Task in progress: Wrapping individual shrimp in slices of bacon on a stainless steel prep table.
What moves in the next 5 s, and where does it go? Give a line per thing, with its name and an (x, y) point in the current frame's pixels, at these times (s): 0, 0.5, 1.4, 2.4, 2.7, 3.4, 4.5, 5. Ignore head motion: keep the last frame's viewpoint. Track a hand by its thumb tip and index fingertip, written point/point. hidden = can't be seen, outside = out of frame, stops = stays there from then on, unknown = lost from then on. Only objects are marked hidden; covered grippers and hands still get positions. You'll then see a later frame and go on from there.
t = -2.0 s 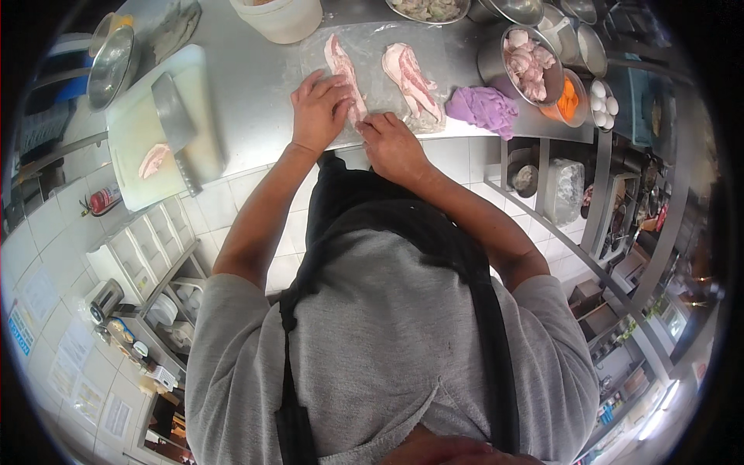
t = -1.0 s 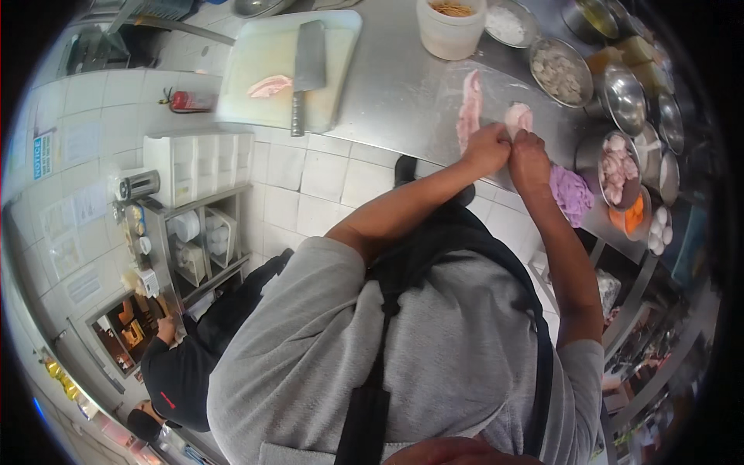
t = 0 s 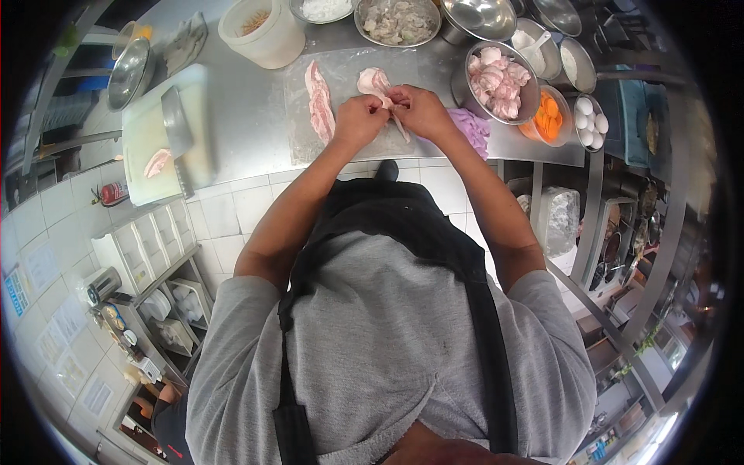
bacon slice with a wide fat edge: (381, 95) (372, 102) (302, 90) (253, 157) (160, 199) (179, 188) (198, 140) (194, 146)
small stack of bacon slices: (374, 84) (369, 89) (376, 94) (398, 100) stops
steel cleaver: (178, 128) (178, 128) (178, 128) (178, 128) (178, 128) (189, 107) (197, 134) (205, 116)
left hand: (385, 111)/(379, 110) (358, 103)/(359, 107) (266, 88)/(282, 80) (214, 161)/(220, 162) (147, 208)/(152, 208) (175, 181)/(180, 184) (194, 162)/(196, 163) (193, 164)/(196, 164)
right hand: (392, 106)/(390, 93) (390, 107)/(386, 93) (377, 87)/(373, 82) (296, 148)/(293, 142) (215, 168)/(207, 150) (235, 125)/(225, 109) (239, 135)/(243, 125) (246, 112)/(251, 106)

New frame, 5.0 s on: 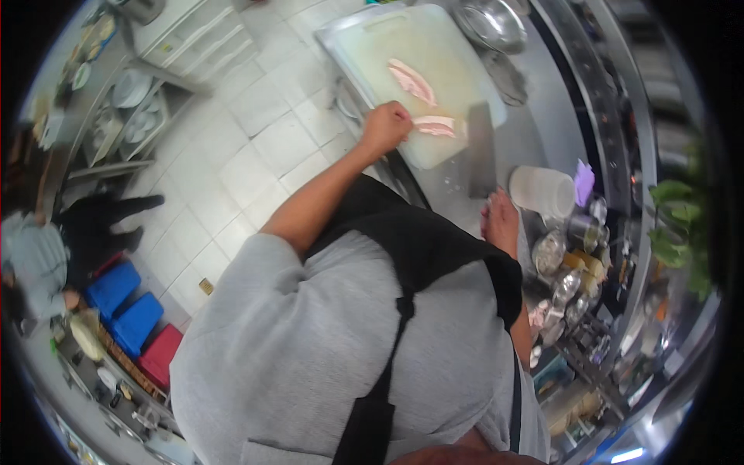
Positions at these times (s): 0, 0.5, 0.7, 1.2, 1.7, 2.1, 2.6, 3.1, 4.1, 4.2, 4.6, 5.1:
bacon slice with a wide fat edge: (434, 124) (408, 119) (412, 117) (456, 183) (494, 228) (499, 230) (493, 225) (513, 238) (489, 228) (488, 230) (485, 237) (497, 237)
steel cleaver: (481, 151) (465, 87) (451, 81) (455, 87) stops
left hand: (407, 121)/(405, 123) (381, 112)/(378, 104) (384, 108)/(384, 99) (462, 158)/(467, 157) (498, 210)/(501, 209) (495, 206)/(499, 204) (472, 245)/(471, 238) (495, 248)/(500, 228) (476, 241)/(469, 242) (474, 243)/(467, 244) (458, 259)/(450, 256) (467, 238)/(470, 236)
right hand: (493, 196)/(488, 188) (478, 141)/(483, 122) (453, 123)/(456, 104) (437, 194)/(437, 187) (479, 240)/(481, 238) (488, 245)/(493, 237) (498, 213)/(497, 206) (520, 236)/(517, 225) (494, 213)/(496, 206) (495, 212)/(497, 206) (497, 214)/(497, 208) (490, 289)/(491, 286)

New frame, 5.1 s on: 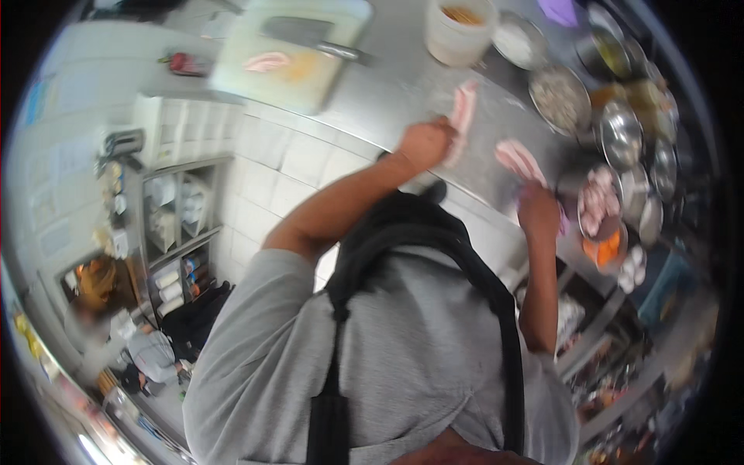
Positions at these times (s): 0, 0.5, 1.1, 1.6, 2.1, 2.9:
left hand: (446, 142)/(451, 138) (422, 166)/(436, 140) (286, 100)/(296, 78) (232, 125)/(236, 112) (216, 114)/(222, 98) (292, 125)/(310, 106)
right hand: (522, 190)/(525, 186) (546, 210)/(558, 191) unknown

